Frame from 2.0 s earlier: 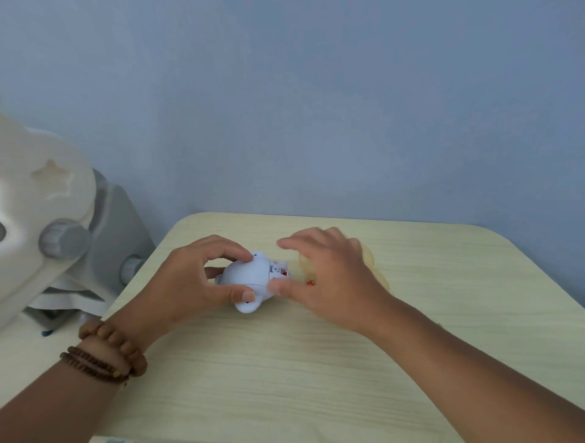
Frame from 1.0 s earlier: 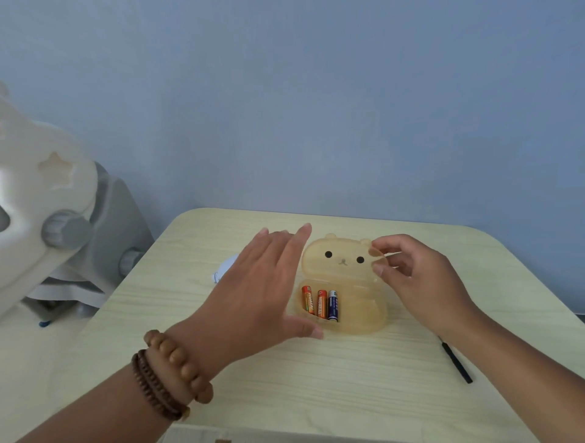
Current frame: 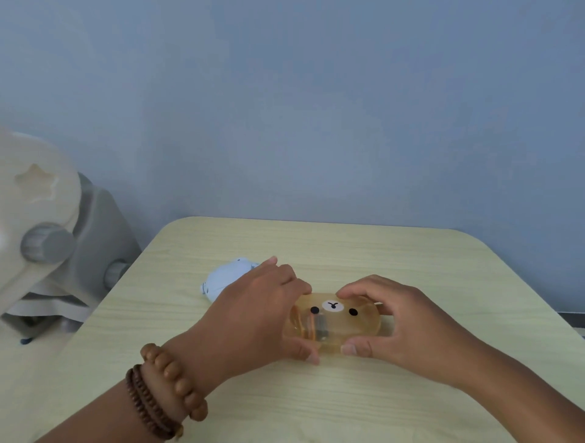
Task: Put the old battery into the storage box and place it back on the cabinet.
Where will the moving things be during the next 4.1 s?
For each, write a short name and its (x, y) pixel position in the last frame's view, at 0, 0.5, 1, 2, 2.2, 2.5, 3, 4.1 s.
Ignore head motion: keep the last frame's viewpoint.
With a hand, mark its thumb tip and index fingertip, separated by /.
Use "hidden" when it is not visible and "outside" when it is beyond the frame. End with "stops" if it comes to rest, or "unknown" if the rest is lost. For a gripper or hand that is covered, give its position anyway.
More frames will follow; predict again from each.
yellow bear-face battery storage box: (335, 322) (335, 323) (339, 324) (350, 329) (344, 295) (264, 164) hidden hidden
small black screwdriver: hidden hidden hidden (442, 324) (419, 294) (361, 173) outside hidden
left hand: (333, 355)/(317, 282) (330, 353)/(322, 283) (327, 368)/(321, 303) (326, 338)/(340, 281) (317, 327)/(329, 255) (231, 217)/(251, 145) outside unknown
right hand: (340, 352)/(336, 297) (338, 353)/(334, 300) (407, 304)/(421, 273) (436, 327)/(449, 343) (408, 297)/(419, 303) (359, 185)/(364, 190) outside unknown

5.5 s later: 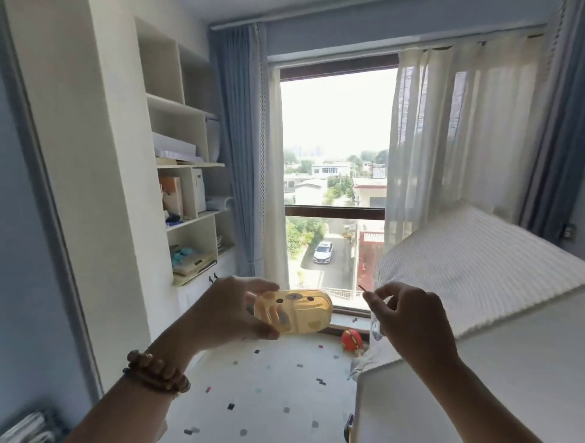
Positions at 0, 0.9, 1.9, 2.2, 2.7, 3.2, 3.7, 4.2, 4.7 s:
yellow bear-face battery storage box: (293, 311) (241, 238) (254, 211) (247, 206) (224, 206) (211, 207) (206, 210) stops
small black screwdriver: (367, 291) (279, 232) (273, 209) (264, 202) (239, 201) (218, 203) (210, 208) stops
left hand: (276, 339)/(280, 287) (232, 248)/(236, 227) (251, 216)/(249, 206) (247, 211)/(243, 203) (226, 211)/(220, 203) (213, 212)/(205, 204) (206, 213)/(201, 208) (204, 214)/(196, 207) (205, 214)/(196, 206)
right hand: (362, 292)/(370, 300) (277, 232)/(280, 236) (272, 209)/(274, 212) (263, 202)/(265, 205) (239, 201)/(242, 204) (217, 202)/(217, 204) (211, 206)/(212, 210) stops

